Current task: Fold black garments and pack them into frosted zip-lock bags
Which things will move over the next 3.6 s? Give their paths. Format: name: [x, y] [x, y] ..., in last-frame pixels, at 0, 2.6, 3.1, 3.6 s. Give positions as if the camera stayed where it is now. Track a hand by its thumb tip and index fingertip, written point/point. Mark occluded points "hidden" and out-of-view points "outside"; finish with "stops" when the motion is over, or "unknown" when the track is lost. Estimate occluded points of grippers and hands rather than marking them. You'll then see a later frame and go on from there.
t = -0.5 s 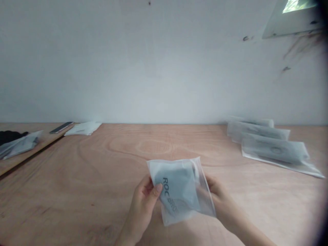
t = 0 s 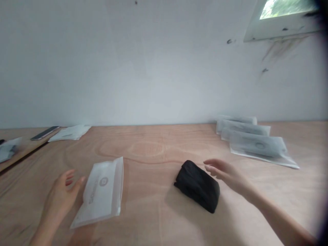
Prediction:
frosted zip-lock bag: [259, 147] hidden [302, 212] hidden
left hand: [88, 175]/[81, 172] [101, 191]/[102, 179] [129, 196]/[130, 182] [186, 211]/[182, 196]

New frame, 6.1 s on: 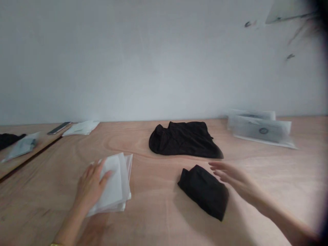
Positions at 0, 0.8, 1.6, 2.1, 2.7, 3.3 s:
black garment: [204, 191] [212, 219] [186, 140] stops
frosted zip-lock bag: [262, 131] [262, 131] [262, 131] [262, 154] [262, 186] [202, 204]
black garment: hidden hidden hidden hidden [265, 187] [201, 213]
left hand: [107, 171]/[105, 160] [166, 204]/[165, 199] [156, 153]/[158, 149] [156, 155]/[158, 149] [183, 187]/[179, 166] [192, 193]/[196, 201]

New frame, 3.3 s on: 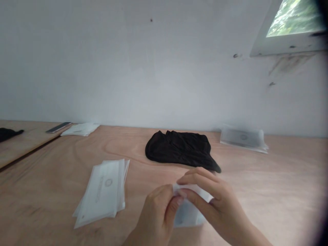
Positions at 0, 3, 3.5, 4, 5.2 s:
frosted zip-lock bag: [190, 206] [103, 176] stops
black garment: [188, 212] [184, 144] [183, 148] stops
frosted zip-lock bag: [243, 138] [243, 138] [237, 131] [269, 188] [177, 214]
black garment: hidden hidden hidden [273, 194] [174, 216]
left hand: [181, 195]/[185, 203] [158, 150]/[159, 149] [156, 159]/[159, 154] [156, 160]/[160, 154] [152, 177]/[153, 189]

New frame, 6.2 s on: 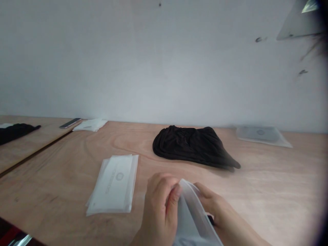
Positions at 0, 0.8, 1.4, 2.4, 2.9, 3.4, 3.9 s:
frosted zip-lock bag: [194, 219] [118, 188] [115, 171] stops
black garment: [192, 224] [207, 209] [212, 213] [192, 143] stops
frosted zip-lock bag: [262, 135] [262, 135] [262, 135] [262, 135] [264, 161] [266, 209] [208, 210]
black garment: [259, 134] [259, 134] [259, 134] [259, 134] [262, 161] [267, 212] [207, 216]
left hand: [172, 187]/[178, 185] [118, 168]/[117, 163] [174, 213]/[172, 206] [178, 163]/[184, 147] [184, 163]/[187, 149] [217, 213]/[201, 180] [195, 195]/[202, 203]
right hand: [187, 216]/[181, 220] [214, 198]/[210, 195] unknown

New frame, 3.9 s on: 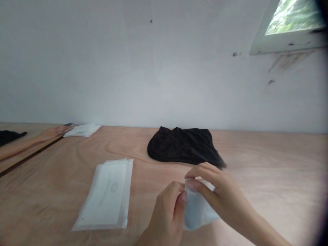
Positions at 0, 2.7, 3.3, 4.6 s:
frosted zip-lock bag: [199, 205] [104, 185] [101, 174] [101, 171]
black garment: [198, 210] [212, 210] [212, 210] [199, 146]
left hand: [187, 192]/[193, 199] [126, 198]/[127, 181] [118, 182]/[118, 170] [160, 118]/[158, 117]
right hand: [191, 180]/[186, 180] [222, 194]/[216, 193] [217, 192]/[220, 201] [245, 113]/[243, 111]

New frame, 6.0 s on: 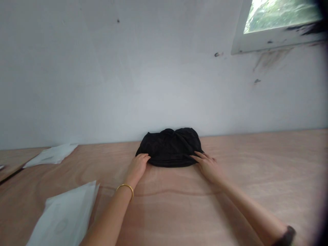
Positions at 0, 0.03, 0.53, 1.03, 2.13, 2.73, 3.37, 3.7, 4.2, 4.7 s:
frosted zip-lock bag: [66, 217] [66, 217] [66, 217] [66, 217] [66, 217] [66, 217] [66, 217] [66, 217] [58, 239] [54, 239]
black garment: [170, 147] [170, 146] [175, 146] [181, 224] [192, 231] [194, 207] outside outside [204, 236] [202, 240]
left hand: [148, 163]/[152, 158] [148, 163]/[152, 158] [145, 161]/[150, 162] [146, 185]/[147, 178] [140, 244]/[148, 232] [160, 199]/[162, 180] [169, 229]/[181, 234] outside/[179, 225] [82, 220]/[80, 221] [71, 236]/[68, 234]
right hand: [199, 164]/[191, 156] [198, 163]/[191, 154] [214, 160]/[210, 161] [205, 176]/[194, 168] outside/[241, 243] [187, 242]/[176, 232] outside [191, 228]/[187, 205] [197, 220]/[194, 208] [198, 226]/[193, 215]

